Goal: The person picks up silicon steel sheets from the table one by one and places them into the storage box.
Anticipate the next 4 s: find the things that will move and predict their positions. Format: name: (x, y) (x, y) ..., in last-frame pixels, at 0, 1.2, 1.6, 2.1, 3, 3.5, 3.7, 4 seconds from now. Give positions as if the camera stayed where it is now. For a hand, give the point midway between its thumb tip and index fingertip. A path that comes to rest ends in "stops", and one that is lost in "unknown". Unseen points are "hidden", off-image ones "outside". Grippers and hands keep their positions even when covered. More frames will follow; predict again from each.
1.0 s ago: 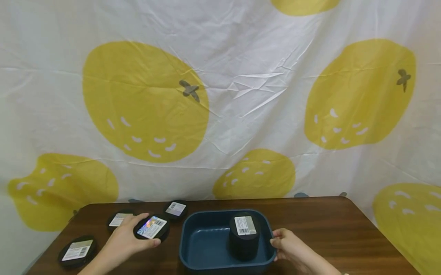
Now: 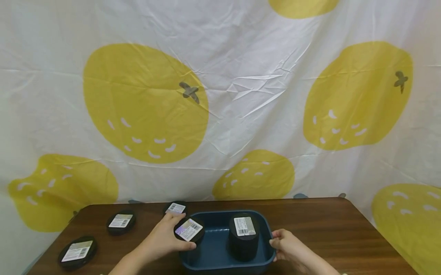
black round disc with barcode label: (189, 230) (209, 237) (211, 243) (211, 245) stops
left hand: (190, 222) (209, 231) (210, 237) (209, 240) (206, 246) (206, 245) (206, 245) (210, 239)

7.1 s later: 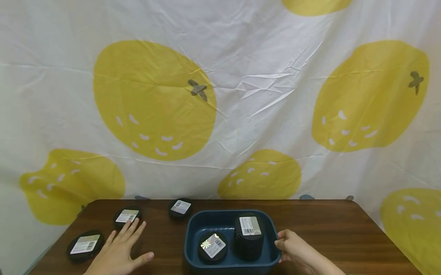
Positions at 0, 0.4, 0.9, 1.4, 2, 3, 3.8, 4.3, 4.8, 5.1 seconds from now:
black round disc with barcode label: (85, 245) (85, 245) (85, 245) (85, 245) (85, 245) (87, 243) (86, 244) (86, 245) (97, 237) (107, 234)
left hand: (153, 229) (136, 229) (110, 223) (94, 225) (93, 230) (90, 240) unknown

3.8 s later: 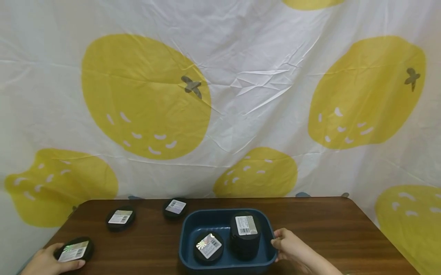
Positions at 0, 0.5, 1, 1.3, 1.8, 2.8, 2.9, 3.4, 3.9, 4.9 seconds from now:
black round disc with barcode label: (76, 248) (75, 249) (88, 241) (98, 238) (111, 231) (151, 226) (157, 227) (177, 230) (194, 229) (211, 238)

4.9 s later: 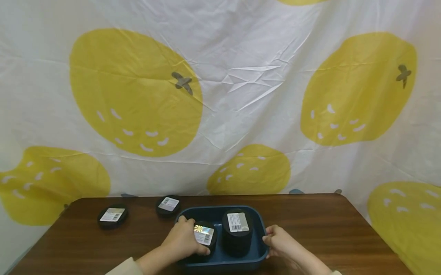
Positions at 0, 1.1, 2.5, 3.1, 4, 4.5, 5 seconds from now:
left hand: (200, 231) (199, 237) (186, 222) (171, 222) (138, 219) (120, 214) (116, 209)

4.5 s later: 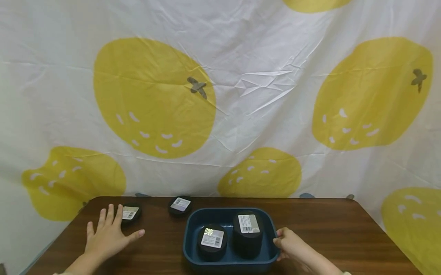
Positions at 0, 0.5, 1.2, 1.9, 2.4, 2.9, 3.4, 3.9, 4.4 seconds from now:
black round disc with barcode label: (128, 214) (128, 214) (128, 214) (128, 214) (129, 213) (131, 215) (133, 220) (136, 219) (151, 214)
left hand: (136, 212) (131, 207) (131, 204) (130, 206) (131, 207) (133, 210) (136, 214) (141, 213) (155, 208)

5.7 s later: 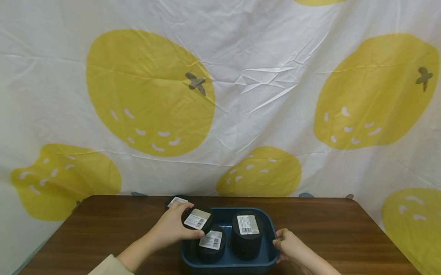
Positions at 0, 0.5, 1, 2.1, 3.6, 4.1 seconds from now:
black round disc with barcode label: (197, 219) (210, 230) (212, 235) stops
left hand: (198, 213) (209, 223) (211, 228) (209, 229) (199, 219) (180, 209)

